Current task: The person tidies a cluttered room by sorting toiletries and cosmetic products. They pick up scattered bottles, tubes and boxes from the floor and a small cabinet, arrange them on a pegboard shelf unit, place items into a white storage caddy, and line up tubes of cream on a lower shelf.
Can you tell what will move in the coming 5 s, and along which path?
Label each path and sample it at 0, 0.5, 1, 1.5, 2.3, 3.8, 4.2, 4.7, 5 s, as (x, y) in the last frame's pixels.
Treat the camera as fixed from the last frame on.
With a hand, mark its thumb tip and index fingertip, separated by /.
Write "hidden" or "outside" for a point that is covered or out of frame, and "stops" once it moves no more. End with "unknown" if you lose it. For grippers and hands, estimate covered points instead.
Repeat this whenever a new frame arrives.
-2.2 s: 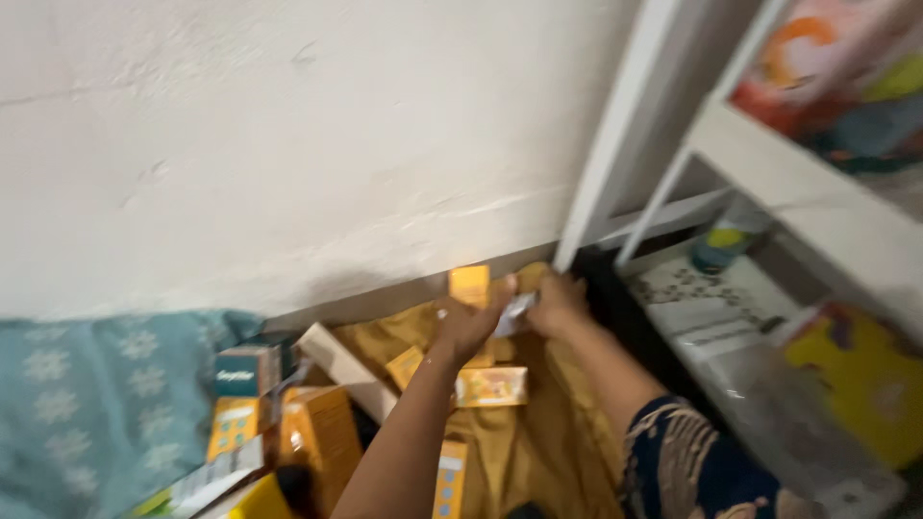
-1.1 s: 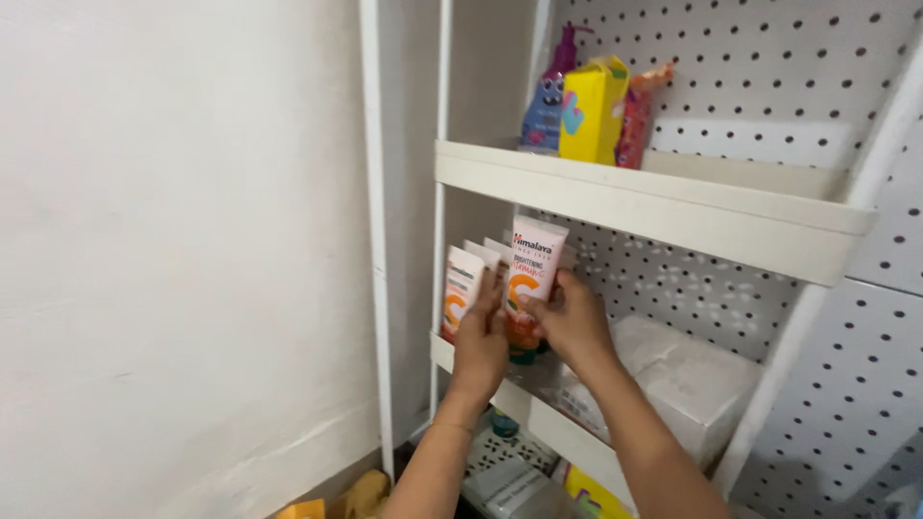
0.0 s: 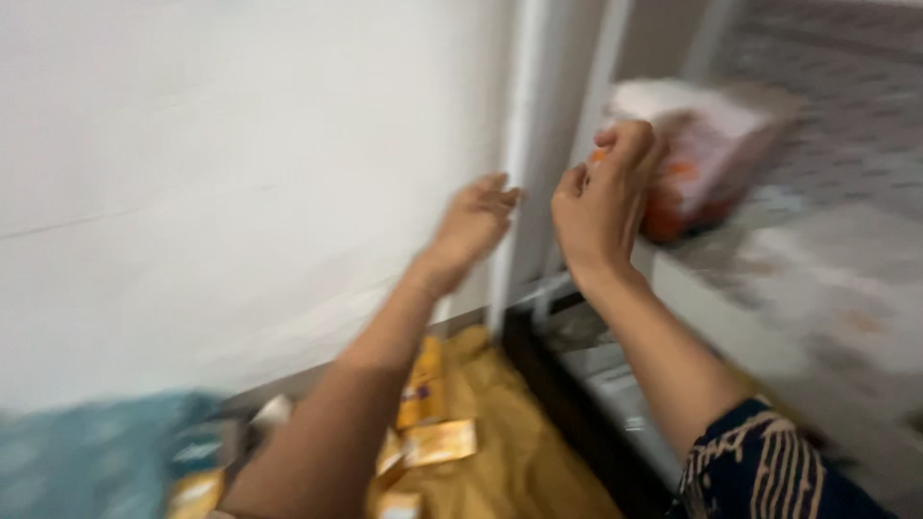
dark navy bottle: hidden outside outside outside (297, 115) hidden outside stops
orange carton box: outside outside outside (331, 420) stops
small brownish jar with white lid: hidden hidden hidden hidden hidden (681, 78) (680, 53) (678, 18) (675, 20)
left hand: (501, 212)/(504, 184) (218, 428)/(223, 432) (278, 453)/(286, 445) (311, 495)/(306, 481) (366, 161)/(335, 123) (678, 19)/outside (646, 52)/(638, 46) (650, 66)/(651, 30) (685, 46)/(651, 10)
right hand: (578, 177)/(606, 147) (250, 423)/(256, 393) (275, 468)/(293, 439) (359, 395)/(382, 368) (346, 153)/(389, 104) outside (705, 90)/(691, 48) (675, 45)/(668, 2) (670, 45)/(661, 37)

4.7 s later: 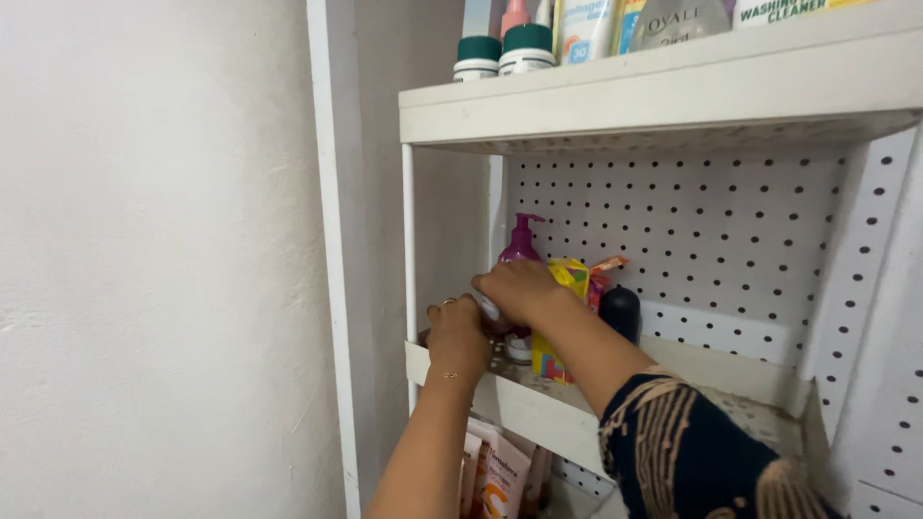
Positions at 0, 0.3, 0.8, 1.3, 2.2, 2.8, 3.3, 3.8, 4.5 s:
orange carton box: outside outside outside outside outside outside outside (609, 281) (635, 268)
small brownish jar with white lid: (489, 310) (487, 311) (484, 312) (481, 314) (491, 268) stops
left hand: (482, 339)/(476, 312) (500, 327)/(470, 304) (495, 304)/(491, 277) (481, 315)/(466, 287) (225, 512)/(250, 481) outside outside (658, 297)/(579, 249) (618, 289)/(601, 274)
right hand: (496, 322)/(484, 292) (495, 318)/(488, 311) (529, 319)/(520, 304) (519, 343)/(509, 319) (337, 396)/(353, 379) outside outside (588, 248)/(626, 230) (628, 265)/(691, 225)

